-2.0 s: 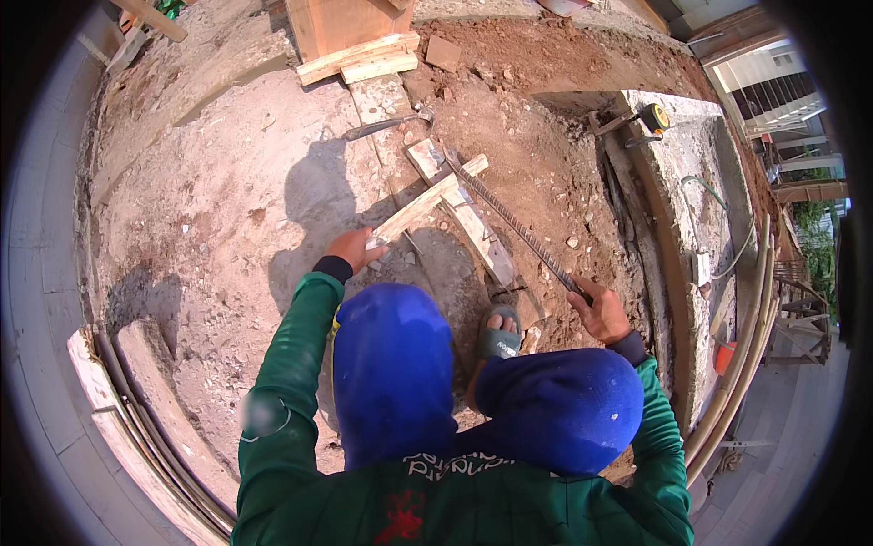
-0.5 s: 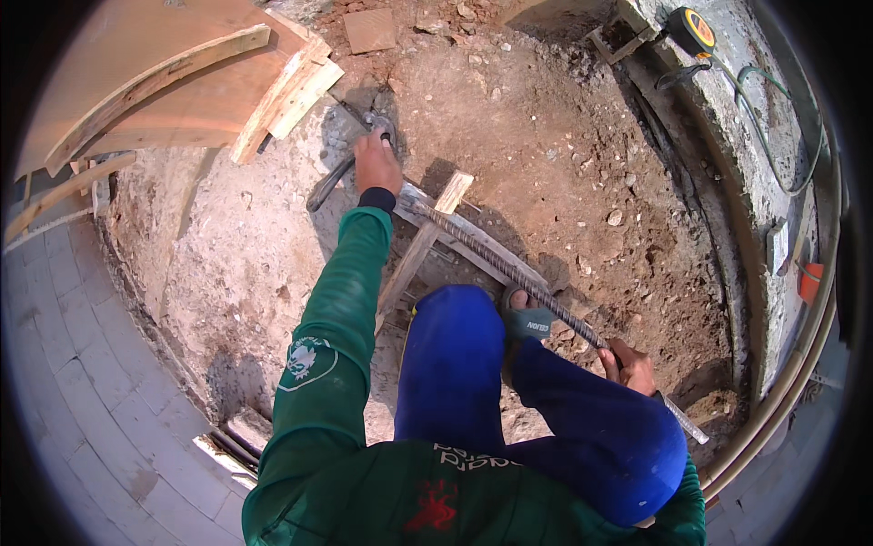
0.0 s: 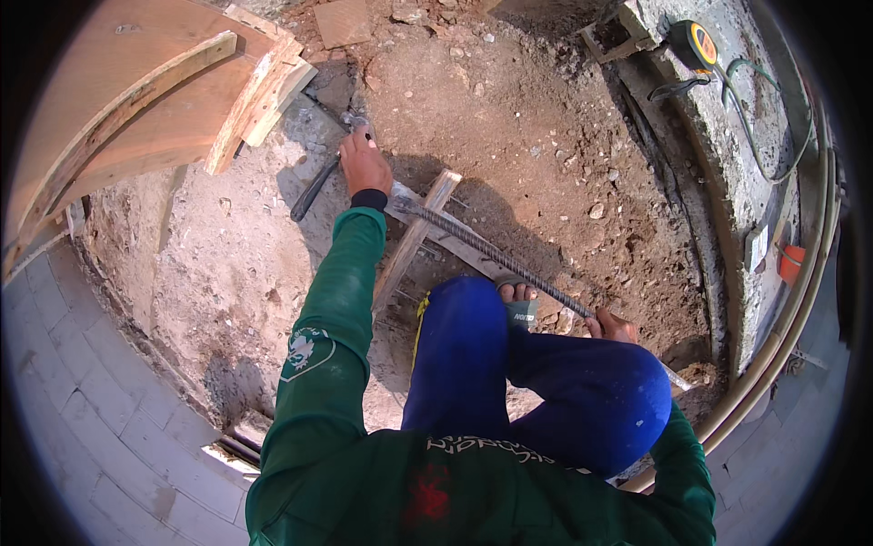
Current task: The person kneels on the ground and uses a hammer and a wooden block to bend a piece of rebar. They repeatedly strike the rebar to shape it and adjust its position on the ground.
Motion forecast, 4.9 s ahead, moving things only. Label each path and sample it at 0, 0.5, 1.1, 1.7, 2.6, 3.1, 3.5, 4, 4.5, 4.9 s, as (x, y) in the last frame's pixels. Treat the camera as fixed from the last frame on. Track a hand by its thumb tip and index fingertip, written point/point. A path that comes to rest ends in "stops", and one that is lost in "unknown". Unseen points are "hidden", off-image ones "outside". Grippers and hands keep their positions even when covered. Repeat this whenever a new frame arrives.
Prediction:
hooked rebar pry bar: (539, 284) (520, 274) (527, 267) (535, 276) (510, 293) (518, 262) (506, 241) (514, 243) (530, 237) (528, 236)
narrow wooden batten with nails: (413, 238) (413, 238) (413, 238) (413, 238) (409, 233) (401, 218) (398, 222) (410, 209) stops
left hand: (371, 144)/(366, 129) (359, 142)/(355, 128) (355, 145)/(351, 131) (357, 142)/(353, 131) (391, 279)/(378, 267) (390, 264)/(372, 245) stops
right hand: (588, 321)/(600, 322) (570, 310)/(581, 307) (562, 287)/(574, 278) (585, 311)/(589, 301) (573, 337)/(588, 337) (569, 306)/(584, 304) (558, 284)/(569, 276) (571, 287)/(571, 272) (578, 263)/(577, 250) (581, 268)/(580, 258)

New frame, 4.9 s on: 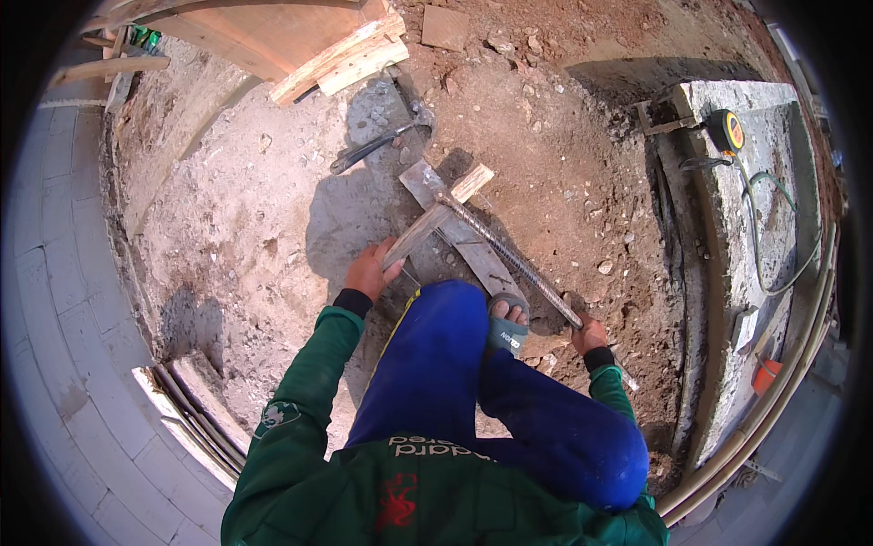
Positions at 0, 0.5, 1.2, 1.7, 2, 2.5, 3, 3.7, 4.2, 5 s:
hooked rebar pry bar: (535, 276) (577, 337) (570, 307) stops
claw hammer with black grip: (381, 141) (381, 141) (381, 141) (403, 146) (522, 197) (503, 221) (496, 203) (464, 187) (508, 251) (558, 362)
narrow wooden batten with nails: (431, 218) (419, 249) (315, 286) stops
left hand: (401, 260)/(393, 238) (384, 279)/(379, 259) (352, 180)/(335, 158) (401, 200)/(396, 208) (503, 289)/(511, 277) (429, 171)/(417, 163) (430, 173)/(415, 165) (428, 173)/(414, 167) (430, 170)/(419, 163) (419, 173)/(410, 155)
right hand: (573, 324)/(574, 315) (604, 406)/(616, 403) (585, 344)/(595, 332) (539, 261)/(543, 248) (494, 216)/(499, 225) (497, 235)/(508, 237) (489, 224)/(506, 224) (472, 215)/(478, 203) (497, 265)/(505, 271) (563, 413)/(572, 357)

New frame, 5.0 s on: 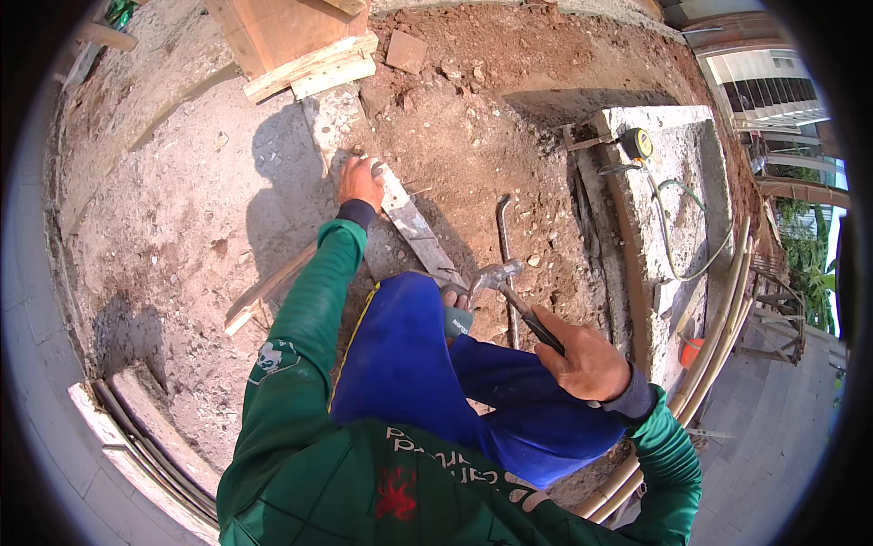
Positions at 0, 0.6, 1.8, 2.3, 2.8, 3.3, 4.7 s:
claw hammer with black grip: (529, 315) (551, 273) (573, 287) (532, 274) (501, 298) (475, 302) (482, 343)
flat pale wooden plank: (416, 229) (424, 231) (424, 231) (424, 231) (424, 231) (425, 241) (427, 252)
left hand: (379, 176)/(372, 159) (487, 303)/(496, 307) (327, 208)/(329, 209) (319, 185)/(315, 180) (378, 172)/(361, 147) (387, 180)/(370, 167) (361, 194)/(356, 196)
right hand: (544, 353)/(540, 309) (559, 316)/(573, 282) (577, 298)/(572, 287) (536, 278)/(530, 274) (511, 308)/(509, 305) (463, 318)/(466, 320) (480, 351)/(495, 330)

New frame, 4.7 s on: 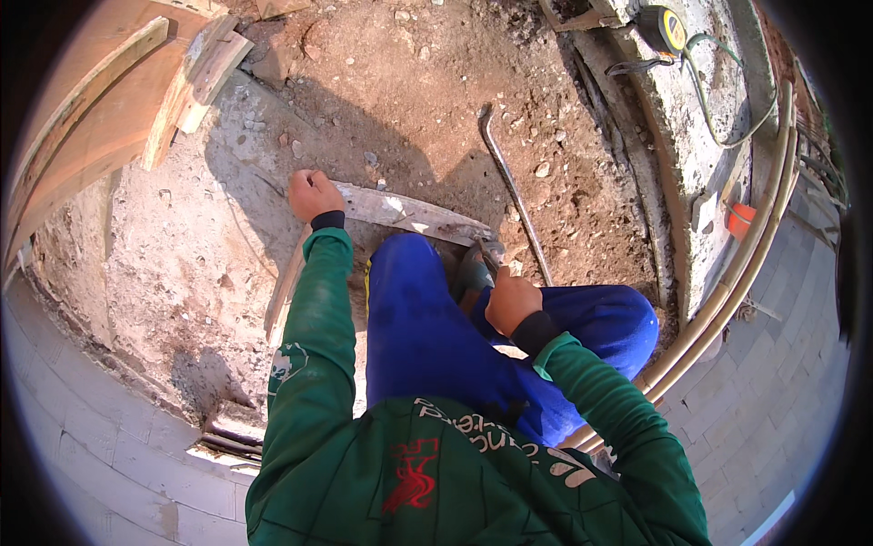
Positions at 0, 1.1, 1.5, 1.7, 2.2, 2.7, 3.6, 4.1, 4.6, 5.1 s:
hooked rebar pry bar: (522, 212) (522, 212) (522, 212) (522, 212) (522, 212) (525, 211) (519, 206) (553, 294) (576, 388) (581, 387)
claw hammer with black grip: (501, 270) (504, 243) (506, 189) (578, 143) (526, 153) stops
narrow wooden batten with nails: (288, 281) (288, 281) (288, 281) (288, 281) (293, 270) outside (424, 272) (433, 256) (442, 241) (435, 238)
flat pale wooden plank: (408, 214) (406, 209) (390, 205) stops
left hand: (316, 172)/(313, 175) (324, 166)/(320, 171) (304, 173)/(286, 170) (301, 248)/(269, 248) (283, 298)/(268, 292) (145, 517)/(127, 509) (390, 281)/(381, 266) (418, 265)/(404, 250) (432, 249)/(418, 240) (423, 251)/(411, 240)
right hand: (493, 303)/(506, 273) (498, 264)/(506, 262) (518, 214)/(523, 208) (612, 200)/(612, 168) (546, 263)/(561, 242) (526, 254)/(549, 246) (533, 259)/(543, 247) (578, 309)/(581, 296) (637, 368)/(642, 353) (650, 367)/(654, 351)

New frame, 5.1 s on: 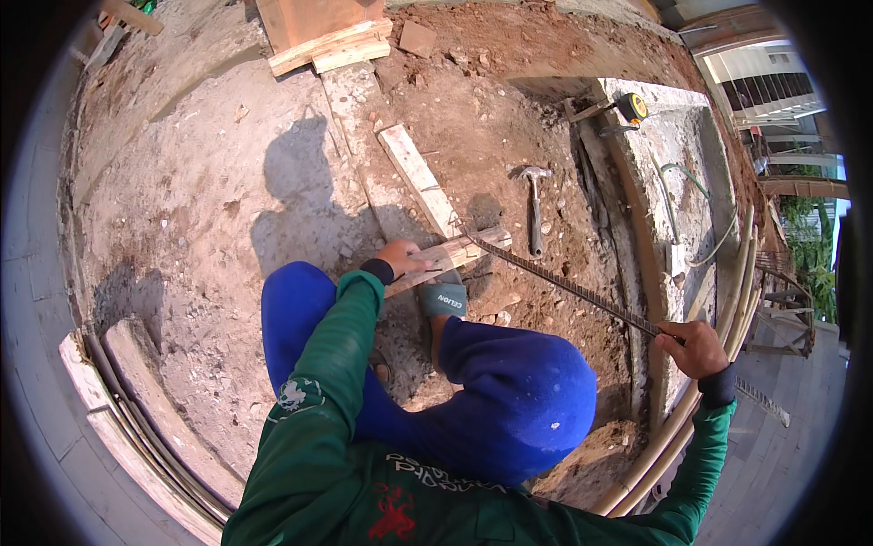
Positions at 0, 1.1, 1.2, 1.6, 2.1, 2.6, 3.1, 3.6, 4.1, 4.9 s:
hooked rebar pry bar: (611, 308) (603, 335) (604, 330) (645, 315) (603, 304) (618, 331) (648, 305) (625, 228) (612, 246) (635, 196)
narrow wooden batten with nails: (445, 257) (439, 259) (439, 257) (438, 255) (455, 249) (455, 249) (455, 249) (440, 256) (448, 279) (448, 260)
left hand: (430, 266)/(418, 262) (416, 270)/(407, 267) (413, 269)/(405, 266) (379, 257)/(365, 259) (374, 320)/(361, 310) (422, 235)/(402, 214) (450, 162)/(436, 152) (401, 274)/(398, 245) (409, 293)/(405, 271) (420, 285)/(411, 279)
right hand: (664, 341)/(662, 329) (611, 383)/(612, 370) (611, 381)/(613, 368) (614, 366)/(618, 360) (584, 379)/(586, 371) (584, 377)/(582, 367) (602, 387)/(596, 384) (622, 391)/(617, 376) (630, 411)/(627, 384) (662, 363)/(653, 343)

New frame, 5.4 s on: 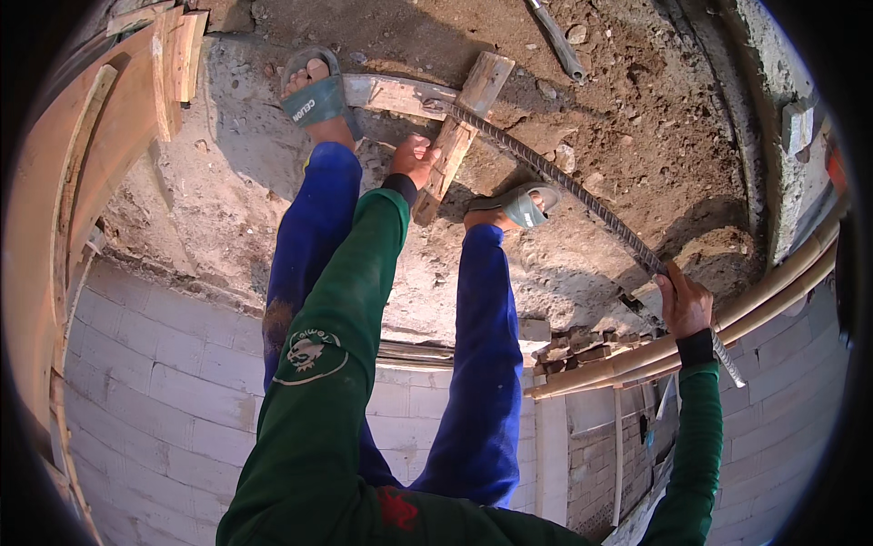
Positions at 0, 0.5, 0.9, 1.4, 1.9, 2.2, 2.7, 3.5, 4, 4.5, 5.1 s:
hooked rebar pry bar: (607, 218) (602, 226) (597, 237) (575, 219) (559, 205) (546, 205) (547, 202) (578, 201) (566, 189) (550, 181) (555, 189)
left hand: (437, 151)/(428, 145) (407, 147)/(403, 142) (379, 128)/(375, 124) (384, 138)/(377, 139) (395, 153)/(386, 142) (396, 166)/(391, 157) (395, 173)/(392, 162) (552, 183)/(555, 146) (557, 179)/(560, 137) unknown
right hand: (663, 276)/(669, 266) (642, 264)/(654, 263) (626, 264)/(634, 264) (614, 247)/(618, 252) (603, 228)/(612, 235) (593, 230)/(600, 236) (593, 224)/(598, 227) (611, 216)/(631, 203) (613, 190)/(630, 188) (610, 186)/(629, 183) (607, 194)/(620, 194)

